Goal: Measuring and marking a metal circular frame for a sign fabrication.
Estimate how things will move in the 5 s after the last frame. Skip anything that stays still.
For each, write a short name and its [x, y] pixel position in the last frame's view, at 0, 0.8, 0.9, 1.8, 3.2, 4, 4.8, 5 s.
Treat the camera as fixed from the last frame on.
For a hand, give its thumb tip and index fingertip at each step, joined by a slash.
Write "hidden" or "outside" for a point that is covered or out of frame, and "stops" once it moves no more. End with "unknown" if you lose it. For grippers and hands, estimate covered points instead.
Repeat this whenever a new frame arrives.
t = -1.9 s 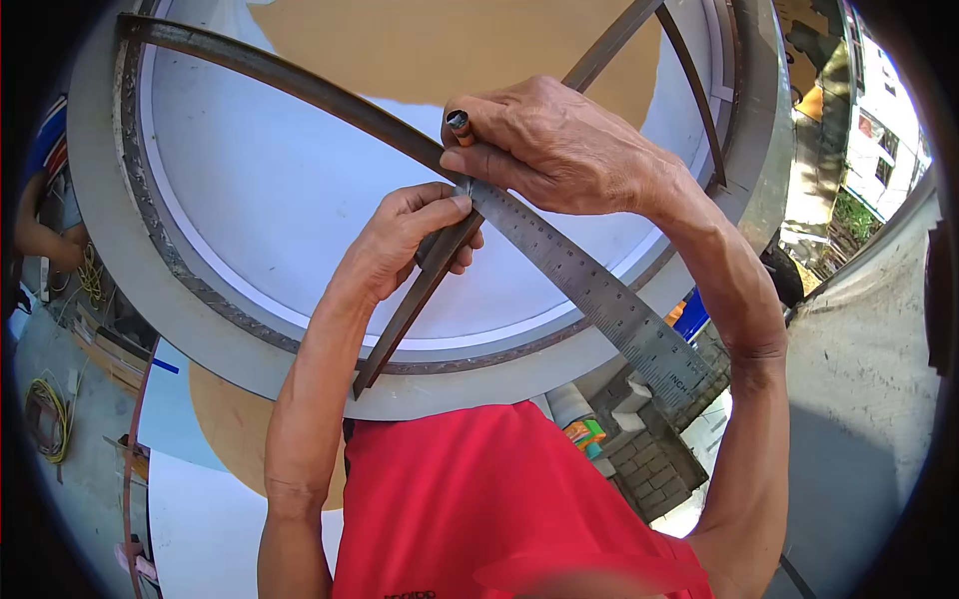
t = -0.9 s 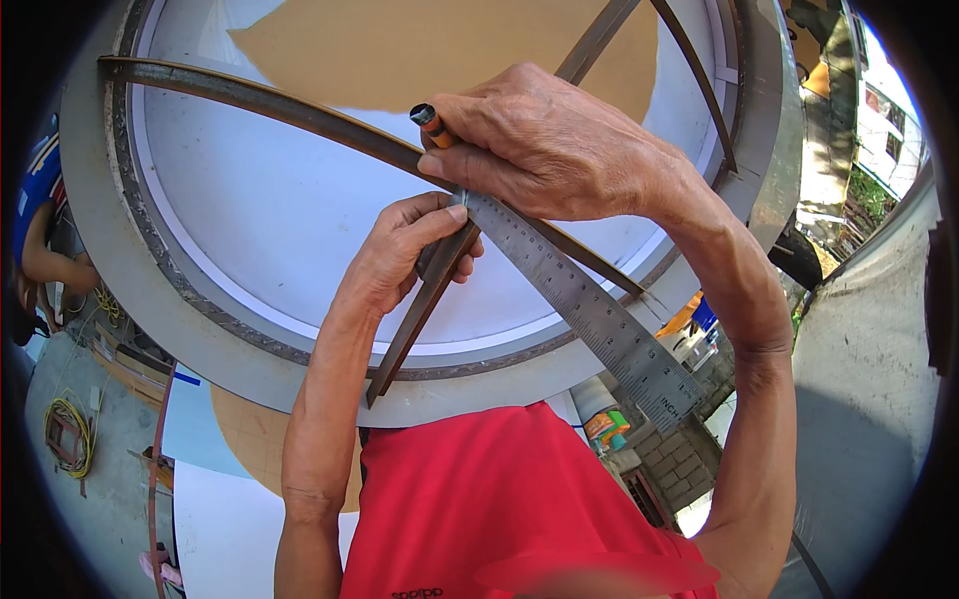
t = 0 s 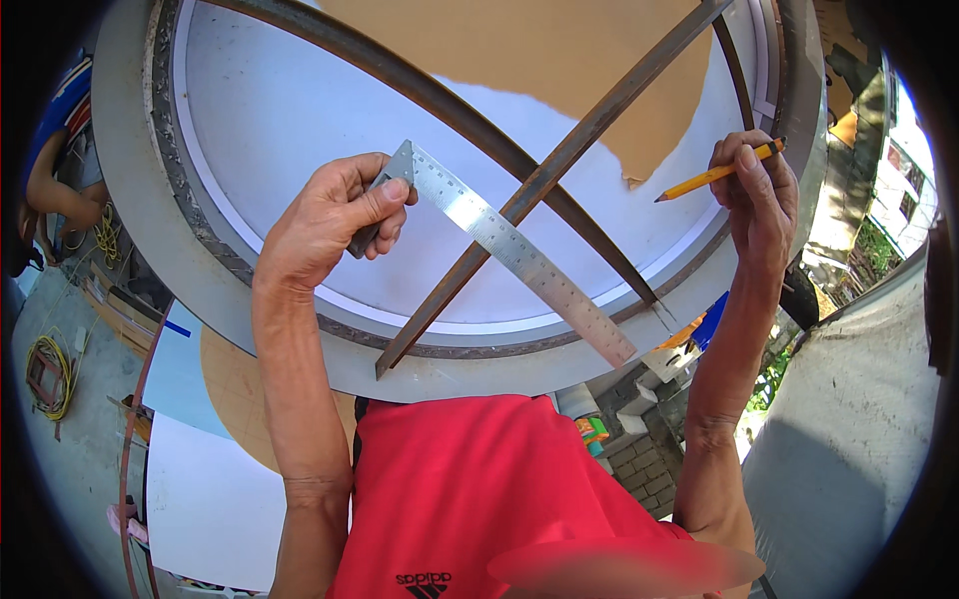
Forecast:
steel try square: [491, 232] [752, 154] [763, 114] [376, 111] hidden outside outside outside
yellow pencil: [719, 172] [739, 258] [737, 271] [734, 320] [496, 366] [466, 196] [497, 10] outside
left hand: [413, 175]/[412, 196] [654, 66]/[617, 85] [648, 44]/[615, 64] [428, 111]/[464, 53] unknown
right hand: [748, 150]/[725, 154] [772, 247]/[752, 242] [766, 264]/[747, 259] [758, 322]/[748, 310] [534, 378]/[512, 353] [428, 319]/[446, 233] [444, 6]/[457, 1] outside

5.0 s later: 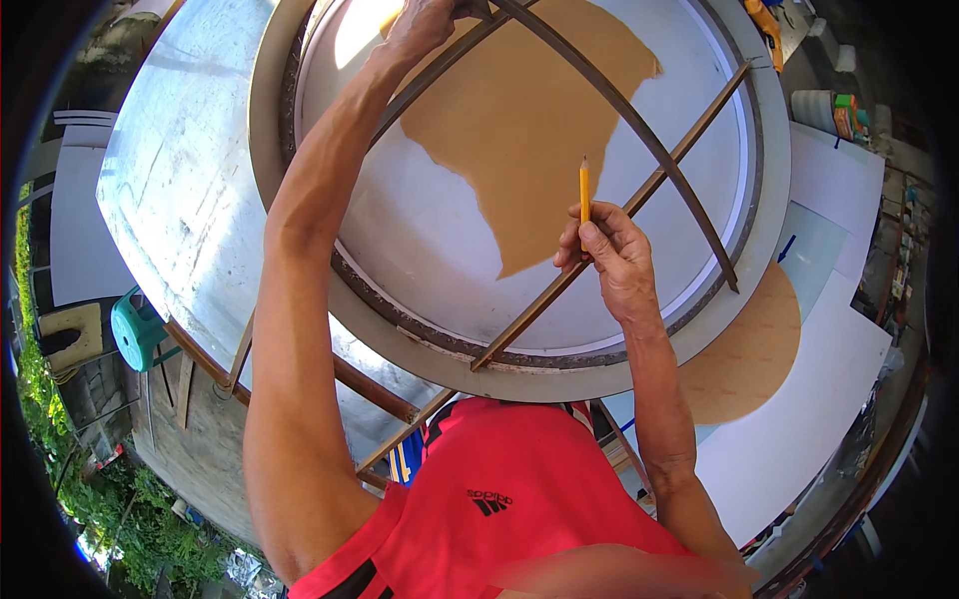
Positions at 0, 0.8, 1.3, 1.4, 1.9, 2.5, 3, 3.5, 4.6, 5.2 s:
steel try square: [477, 9] [487, 7] outside outside outside outside outside stops
yellow pencil: [584, 198] [532, 148] outside outside outside outside hidden hidden outside outside
left hand: [450, 5]/outside [466, 0]/outside [474, 7]/outside [470, 8]/outside [469, 7]/outside [485, 1]/[485, 11] [485, 1]/[486, 11] [493, 11]/[486, 11] [500, 11]/[497, 15] [499, 16]/[489, 18]
right hand: [587, 225]/[574, 211] [531, 162]/[521, 159] outside outside outside outside outside outside outside outside

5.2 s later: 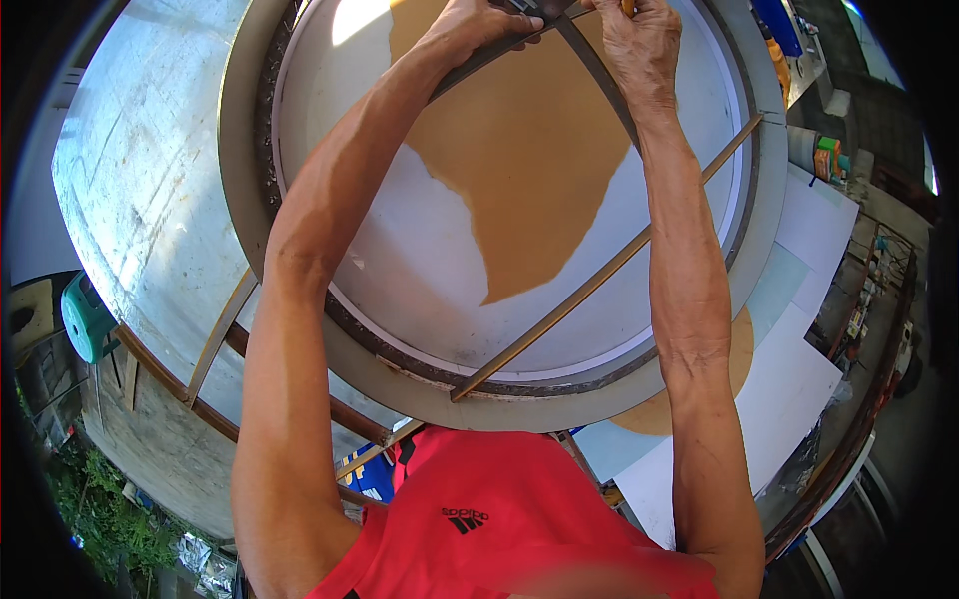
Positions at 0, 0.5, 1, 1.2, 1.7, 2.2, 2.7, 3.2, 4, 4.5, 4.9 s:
steel try square: [548, 9] [562, 18] [541, 26] [528, 25] [535, 18] [546, 28] [576, 53] [591, 65] [525, 20] hidden hidden
yellow pencil: [628, 7] [649, 10] hidden hidden hidden hidden [658, 37] [680, 40] hidden hidden hidden
left hand: [542, 23]/[525, 20] [534, 67]/[504, 13] [518, 55]/[514, 18] [500, 55]/[482, 29] [524, 64]/[501, 53] [532, 80]/[504, 55] [533, 61]/[506, 17] [534, 102]/[517, 72] outside outside outside
right hand: outside outside outside outside/[562, 9] outside outside/[571, 2] [605, 13]/[602, 24] [627, 28]/[619, 36] outside outside outside

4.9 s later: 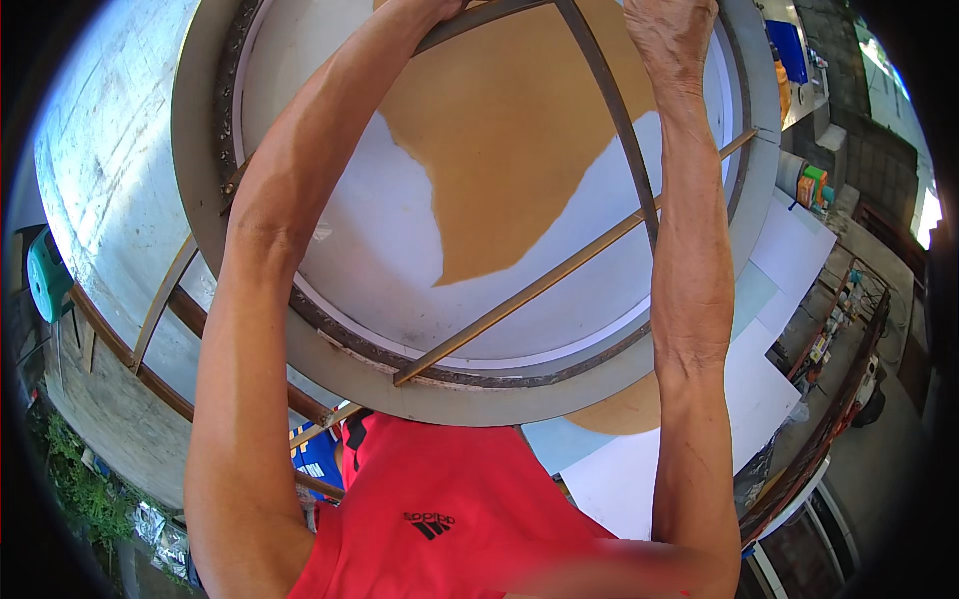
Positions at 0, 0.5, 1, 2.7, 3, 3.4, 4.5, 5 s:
steel try square: hidden hidden hidden [665, 36] [655, 9] outside outside [657, 5]
yellow pencil: hidden [594, 44] [535, 42] [716, 63] [707, 22] outside outside outside
rusty metal angle bar: [610, 93] [573, 20] [615, 88] stops
left hand: outside outside outside [583, 70]/[578, 64] [572, 44]/[566, 35] [571, 31]/[559, 13] [583, 35]/[578, 17] [579, 37]/[566, 18]
right hand: outside [592, 33]/[575, 37] [536, 31]/[522, 42] [673, 36]/[665, 13] [652, 9]/outside [653, 2]/outside outside outside

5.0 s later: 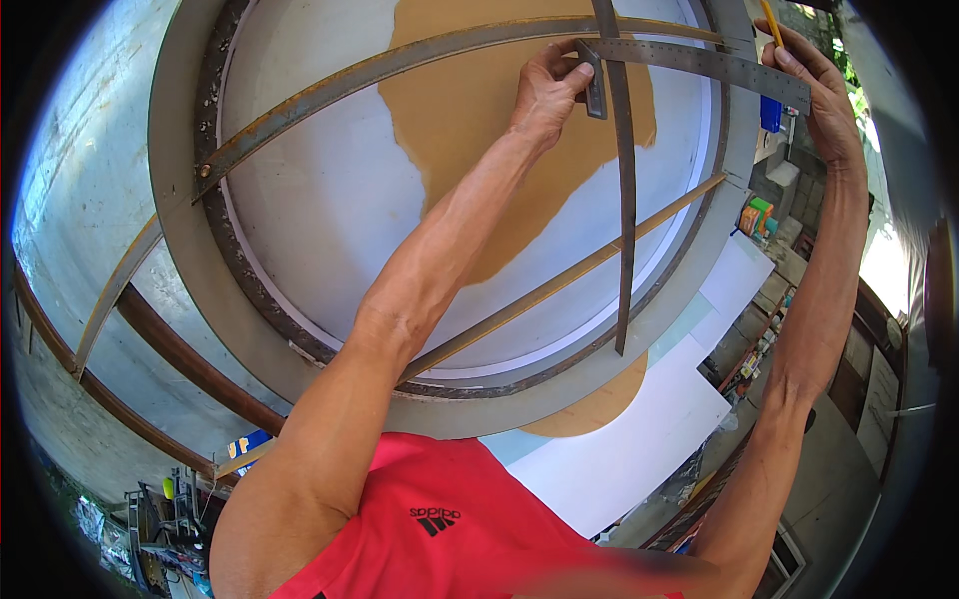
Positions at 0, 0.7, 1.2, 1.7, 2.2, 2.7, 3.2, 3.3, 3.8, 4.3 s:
yellow pencil: [773, 27] hidden hidden [646, 4] [605, 21] [614, 19] [602, 24] [610, 20] [601, 24] outside
right hand: [780, 51]/[761, 25] [755, 10]/[743, 9] outside outside [616, 11]/[627, 12] [612, 14]/[634, 9] [617, 16]/[635, 8] [618, 14]/[635, 8] [609, 14]/[631, 13] outside

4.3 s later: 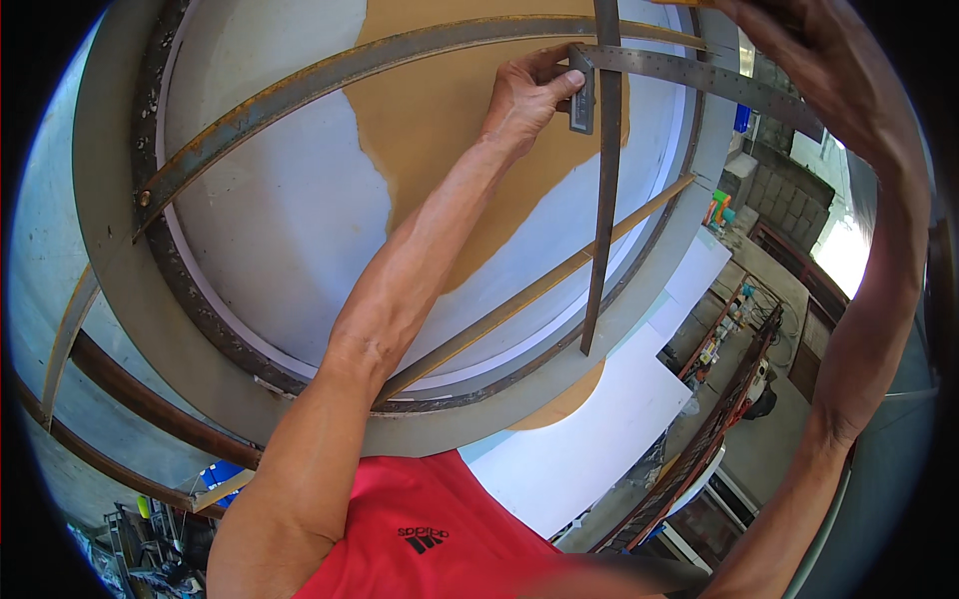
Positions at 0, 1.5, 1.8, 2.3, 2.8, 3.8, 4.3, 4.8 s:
steel try square: [682, 70] [557, 243] [543, 240] [472, 160] [464, 100] [525, 114] [545, 134] [505, 360]
yellow pencil: [677, 3] hidden [646, 138] [527, 321] [601, 304] [587, 288] [601, 304] [636, 361]
rusty metal angle bar: [610, 120] [580, 94] [579, 96] [576, 164] [596, 197] [579, 154] [643, 169] [673, 295]
left hand: [580, 75]/[574, 48] [600, 110]/[574, 110] [597, 105]/[564, 109] [574, 83]/[540, 92] [566, 65]/[536, 83] [574, 75]/[547, 98] [651, 62]/[616, 80] [705, 232]/[663, 238]
right hand: [734, 14]/[729, 24] [595, 143]/[578, 140] [627, 174]/[625, 154] [534, 331]/[530, 319] [586, 306]/[596, 297] [577, 279]/[586, 272] [588, 299]/[594, 287] [625, 348]/[637, 340]

